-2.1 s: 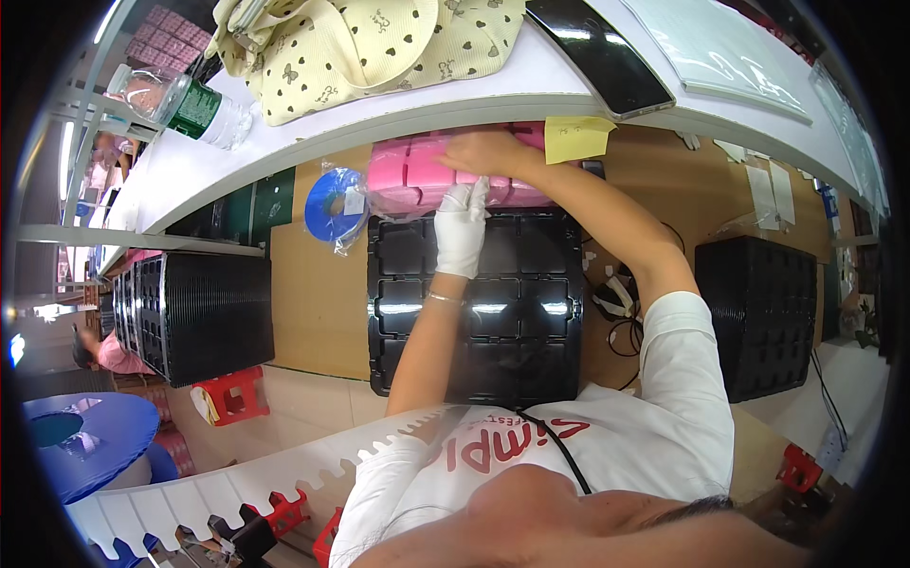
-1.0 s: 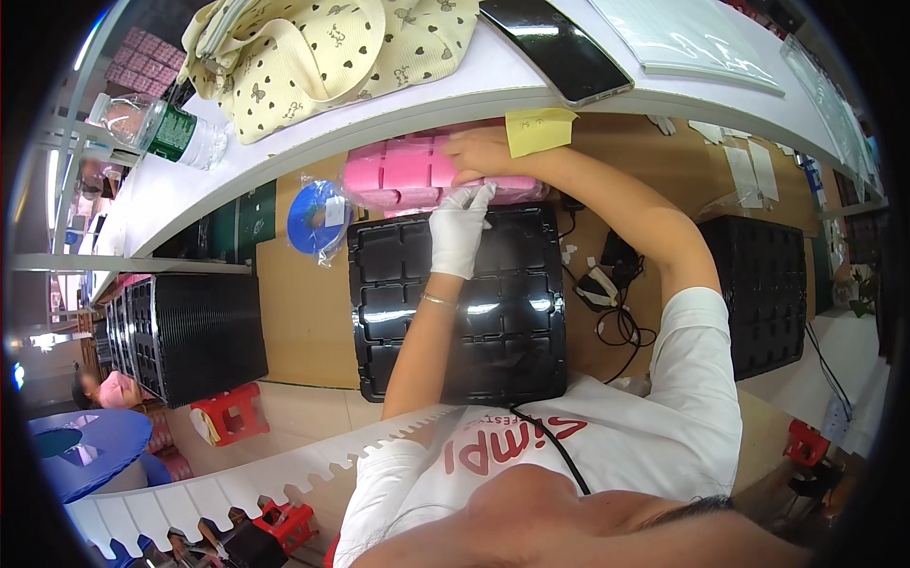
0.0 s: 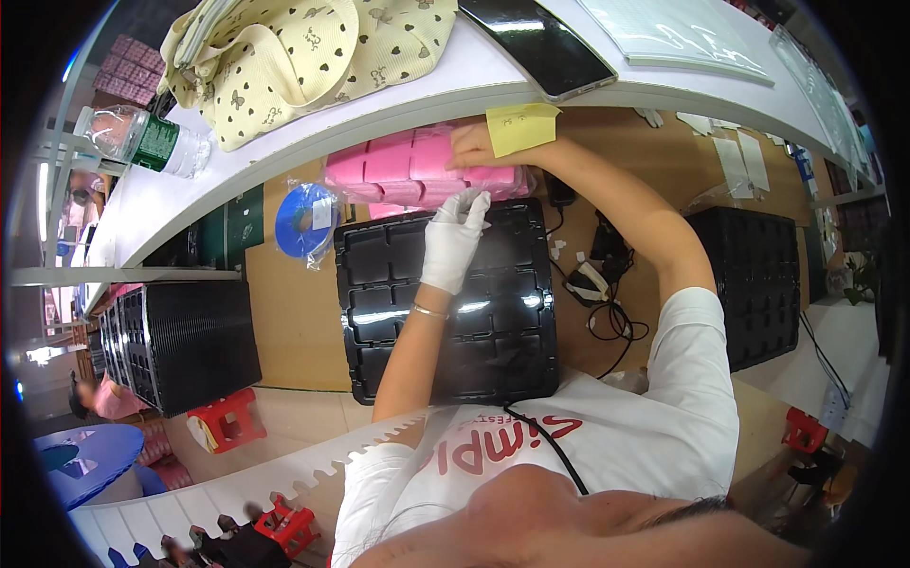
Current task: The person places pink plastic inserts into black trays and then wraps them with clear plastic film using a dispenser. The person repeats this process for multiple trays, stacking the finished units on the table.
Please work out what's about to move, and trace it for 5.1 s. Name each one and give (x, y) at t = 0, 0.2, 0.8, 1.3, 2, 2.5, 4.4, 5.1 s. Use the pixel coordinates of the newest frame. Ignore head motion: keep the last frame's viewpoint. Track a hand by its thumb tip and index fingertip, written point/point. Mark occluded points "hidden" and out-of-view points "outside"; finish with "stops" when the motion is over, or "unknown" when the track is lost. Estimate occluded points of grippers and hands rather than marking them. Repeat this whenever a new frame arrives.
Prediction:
bagged stack of pink inserts: (424, 168) (423, 167) (424, 167) (425, 166) (428, 165) (434, 167) (438, 169) (441, 157)
left hand: (483, 197)/(481, 193) (489, 200)/(483, 193) (484, 195)/(485, 192) (485, 197)/(484, 194) (499, 189)/(497, 190) (506, 229)/(506, 222) (346, 228)/(346, 243) (355, 200)/(336, 181)
right hand: (454, 165)/(464, 159) (456, 164)/(464, 157) (468, 165)/(472, 157) (478, 175)/(487, 159) (475, 181)/(477, 165) (478, 107)/(483, 100) (362, 127)/(363, 104) (524, 174)/(533, 156)

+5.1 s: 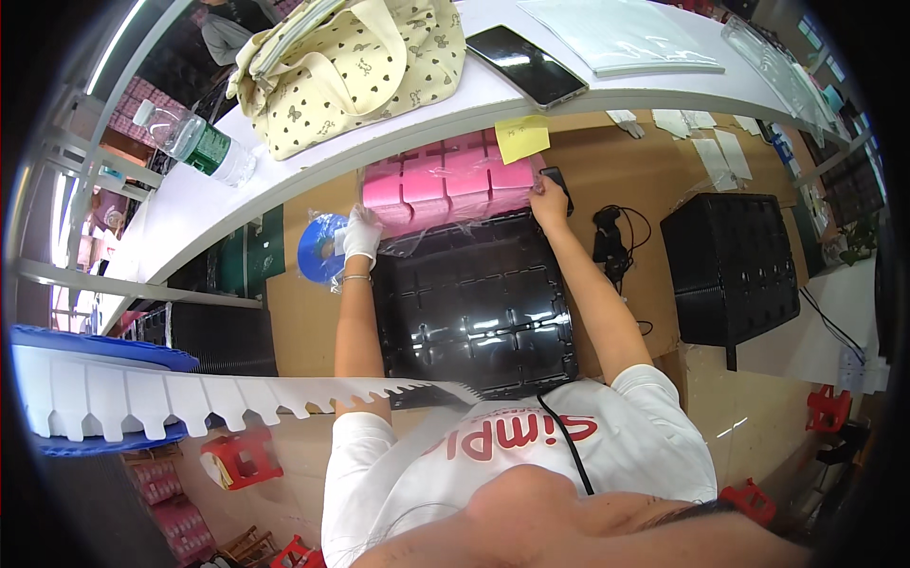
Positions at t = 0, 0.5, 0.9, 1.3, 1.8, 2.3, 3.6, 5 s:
bagged stack of pink inserts: (449, 182) (442, 186) (431, 183) (443, 183) stops
white sticker strip: (227, 398) (227, 398) (227, 398) (227, 398) (227, 398) (227, 398) (227, 398) (365, 380)
left hand: (372, 225)/(353, 210) (376, 219)/(366, 216) (378, 218)/(371, 214) (379, 217)/(373, 218) (389, 226)/(383, 226) (384, 242)/(383, 242) (370, 172)/(353, 172) (390, 361)/(402, 348)
right hand: (525, 191)/(531, 174) (519, 155)/(523, 140) (468, 182)/(464, 156) (523, 168)/(542, 147) (528, 181)/(531, 176) (518, 193)/(515, 192) (508, 130)/(519, 112) (471, 392)/(469, 383)

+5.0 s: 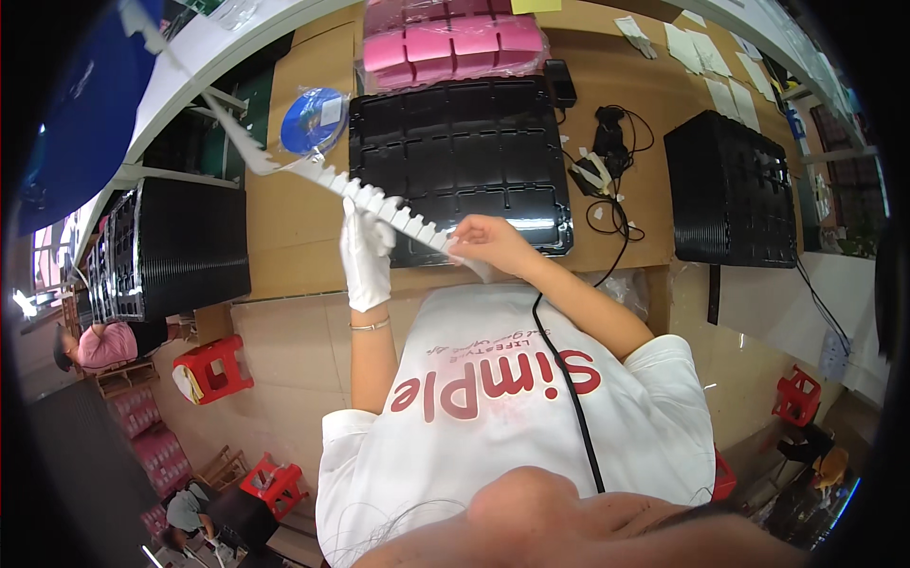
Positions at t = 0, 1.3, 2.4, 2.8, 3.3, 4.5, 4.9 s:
white sticker strip: (334, 180) (317, 145) (349, 137) (355, 144) (288, 117) (400, 128) (433, 114)
left hand: (366, 205)/(382, 196) (396, 232)/(399, 225) (395, 238)/(388, 233) (382, 238)/(348, 214) (357, 231)/(364, 220) (387, 220)/(382, 210) (363, 230)/(364, 226)
right hand: (453, 254)/(451, 246) (439, 248)/(442, 245) (413, 235)/(416, 226) (589, 161)/(580, 160) (553, 201)/(538, 203) (415, 238)/(416, 233) (428, 209)/(424, 200)

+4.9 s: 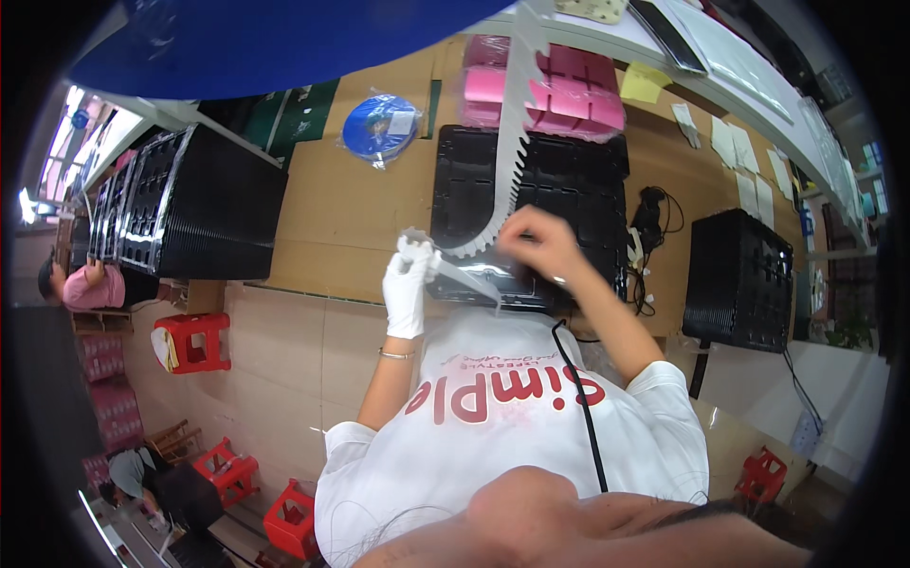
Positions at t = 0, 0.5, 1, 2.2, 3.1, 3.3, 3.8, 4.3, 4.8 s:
white sticker strip: (508, 156) (535, 152) (541, 157) (523, 150) (514, 154) (508, 153) (463, 153) (416, 165) (418, 160)
left hand: (429, 249)/(428, 245) (464, 263)/(455, 267) (465, 265)/(457, 266) (435, 258)/(438, 263) (431, 273)/(428, 266) (439, 272)/(437, 270) (474, 249)/(472, 244) (466, 252)/(463, 254) (470, 256)/(468, 255)
right hand: (504, 248)/(504, 238) (469, 146)/(474, 142) (476, 143)/(481, 140) (457, 280)/(457, 271) (465, 280)/(467, 277) (478, 264)/(471, 259) (494, 292)/(495, 285) (591, 164)/(597, 163) (597, 178)/(598, 176)

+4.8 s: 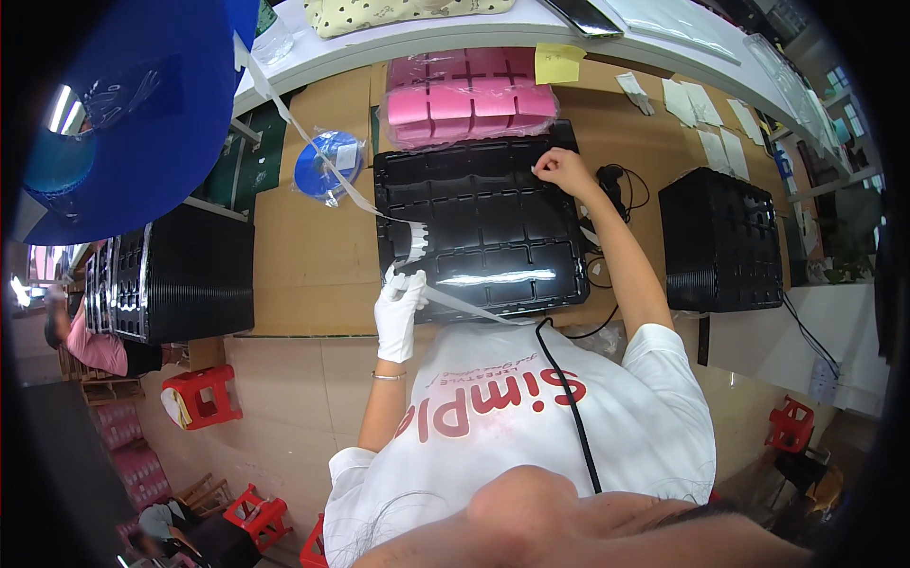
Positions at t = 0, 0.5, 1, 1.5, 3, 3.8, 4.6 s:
white sticker strip: (355, 196) (366, 224) (400, 224) (424, 220) (333, 183) (228, 209) (228, 209)
left hand: (421, 279)/(421, 278) (455, 278)/(460, 272) (481, 288)/(480, 284) (478, 287)/(469, 291) (366, 346)/(364, 341) (349, 267)/(346, 245) (488, 156)/(488, 151)
right hand: (542, 170)/(543, 169) (467, 283)/(471, 282) (520, 294)/(524, 291) (560, 275)/(568, 274) (641, 245)/(646, 236) (491, 119)/(493, 108) (490, 110)/(493, 107)

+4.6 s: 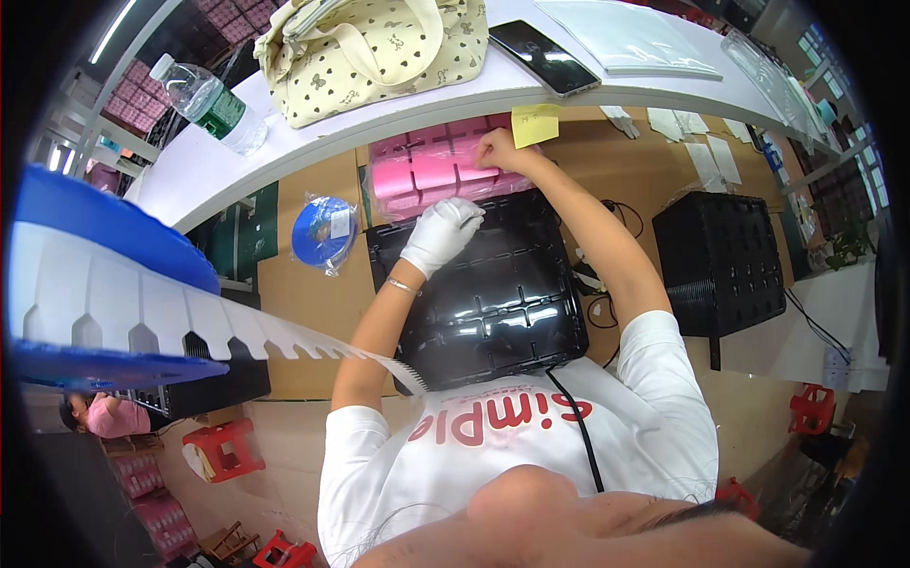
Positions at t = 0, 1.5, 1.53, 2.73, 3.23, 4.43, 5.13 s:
translucent pink insert sheet: hidden hidden hidden (459, 208) (464, 215) (476, 288) (474, 285)
left hand: (479, 221)/(478, 214) (487, 191)/(488, 173) (492, 196)/(493, 174) (463, 196)/(464, 170) (377, 238)/(391, 244) (418, 363)/(413, 371) (409, 205)/(401, 206)
right hand: (476, 166)/(479, 162) (473, 134)/(482, 127) (473, 134)/(482, 127) (514, 212)/(535, 187) (534, 227)/(537, 218) (558, 324)/(568, 305) (560, 322)/(567, 306)

